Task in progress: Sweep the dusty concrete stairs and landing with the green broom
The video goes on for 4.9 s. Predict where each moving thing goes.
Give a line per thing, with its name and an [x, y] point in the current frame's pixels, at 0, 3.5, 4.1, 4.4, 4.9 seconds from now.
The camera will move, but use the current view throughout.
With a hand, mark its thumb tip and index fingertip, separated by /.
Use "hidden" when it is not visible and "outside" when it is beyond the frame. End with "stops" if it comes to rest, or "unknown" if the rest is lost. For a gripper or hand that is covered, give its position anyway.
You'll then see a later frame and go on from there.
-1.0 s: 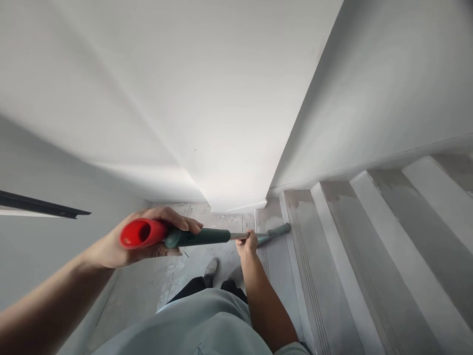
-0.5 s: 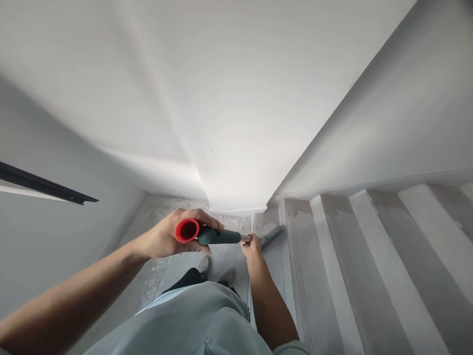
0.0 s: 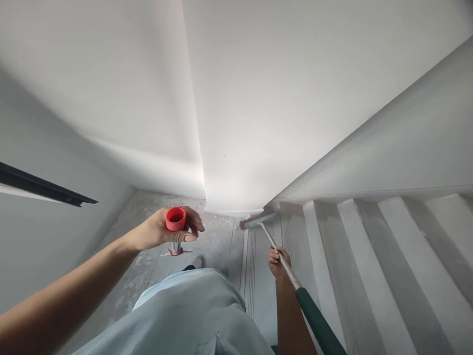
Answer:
green broom with metal pole: [287, 266] hidden outside outside outside
red-topped long-handled tool: [176, 227] outside outside outside outside
left hand: [194, 236]/[200, 227] outside outside outside outside

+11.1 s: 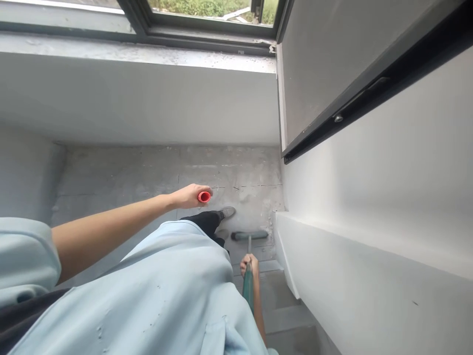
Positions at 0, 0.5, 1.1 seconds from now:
green broom with metal pole: hidden [267, 243] [213, 271]
red-topped long-handled tool: [205, 196] [177, 213] outside
left hand: [209, 204]/[211, 198] [189, 217]/[188, 210] [111, 339]/[109, 335]

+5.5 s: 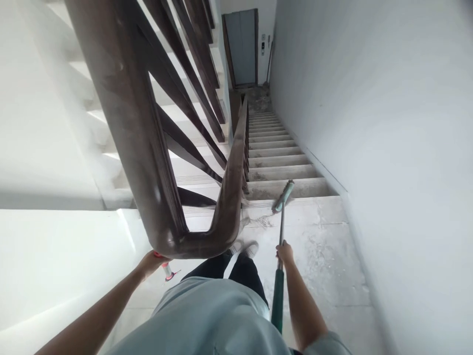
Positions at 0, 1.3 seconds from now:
red-topped long-handled tool: [166, 266] [150, 266]
left hand: [175, 259]/[172, 257] [163, 265]/[163, 254]

